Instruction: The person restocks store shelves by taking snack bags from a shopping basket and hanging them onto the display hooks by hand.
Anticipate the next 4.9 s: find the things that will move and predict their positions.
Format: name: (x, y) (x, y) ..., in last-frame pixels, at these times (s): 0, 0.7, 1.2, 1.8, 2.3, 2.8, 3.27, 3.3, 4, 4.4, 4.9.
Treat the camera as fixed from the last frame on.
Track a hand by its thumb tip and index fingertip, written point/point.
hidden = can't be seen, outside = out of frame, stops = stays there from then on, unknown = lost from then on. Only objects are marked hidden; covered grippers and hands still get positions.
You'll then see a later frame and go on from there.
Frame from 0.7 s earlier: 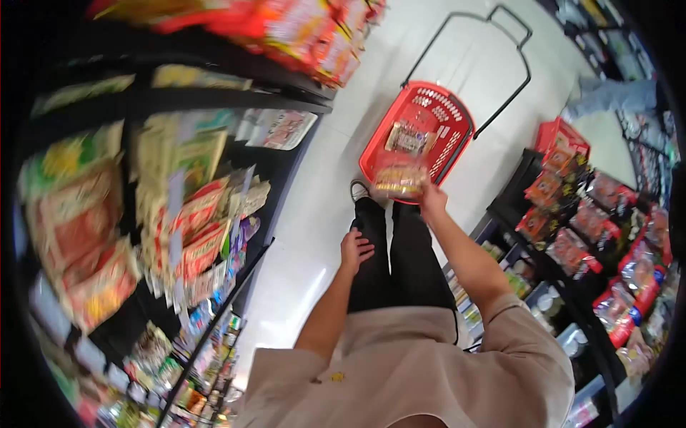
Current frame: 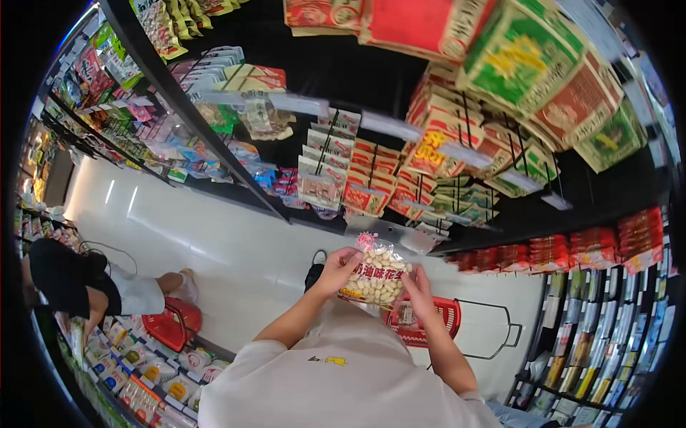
clear bag of white peanuts: (379, 269) (356, 164) (307, 140) (318, 131) (322, 117) stops
seed bag with cream and red top: (405, 315) (405, 315) (405, 315) (405, 315) (405, 315) (405, 315) (405, 315) (405, 315) (411, 314) (436, 326) (353, 273)
left hand: (360, 255)/(364, 257) (332, 140)/(336, 150) (277, 118)/(280, 131) (289, 107)/(296, 118) (296, 105)/(298, 111) (319, 267)/(322, 257) (348, 326)/(338, 313) (353, 329)/(343, 314) (372, 306)/(367, 295) (384, 334)/(377, 324) (331, 257)/(336, 264)
right hand: (404, 273)/(404, 274) (385, 151)/(385, 154) (323, 118)/(332, 124) (333, 101)/(342, 108) (356, 252)/(356, 250) (381, 326)/(382, 327) (395, 330)/(392, 332) (396, 327)/(392, 328) (408, 321)/(406, 320) (433, 343)/(444, 336) (380, 263)/(375, 267)

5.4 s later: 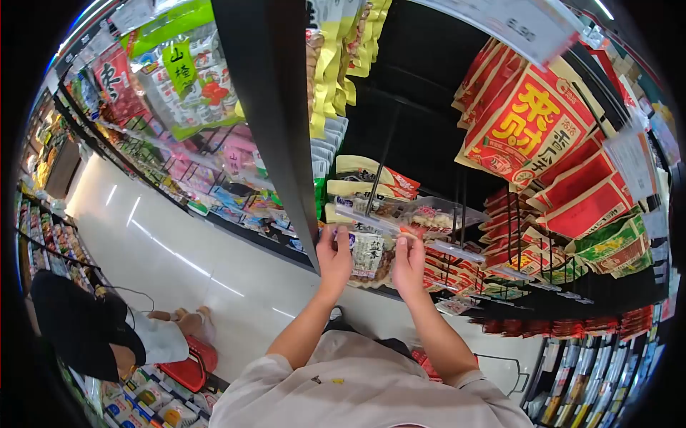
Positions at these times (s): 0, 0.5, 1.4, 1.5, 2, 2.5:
seed bag with cream and red top: (369, 249) (369, 242) (367, 231) (367, 227) (356, 218) (356, 218)
left hand: (344, 230)/(347, 231) (347, 216)/(345, 217) (348, 203)/(348, 203) (346, 207)/(342, 204) (376, 320)/(372, 311) outside
right hand: (401, 240)/(397, 237) (387, 218)/(393, 219) (379, 251)/(400, 237) (381, 283)/(397, 270) (426, 378)/(427, 377) (449, 419)/(445, 423)

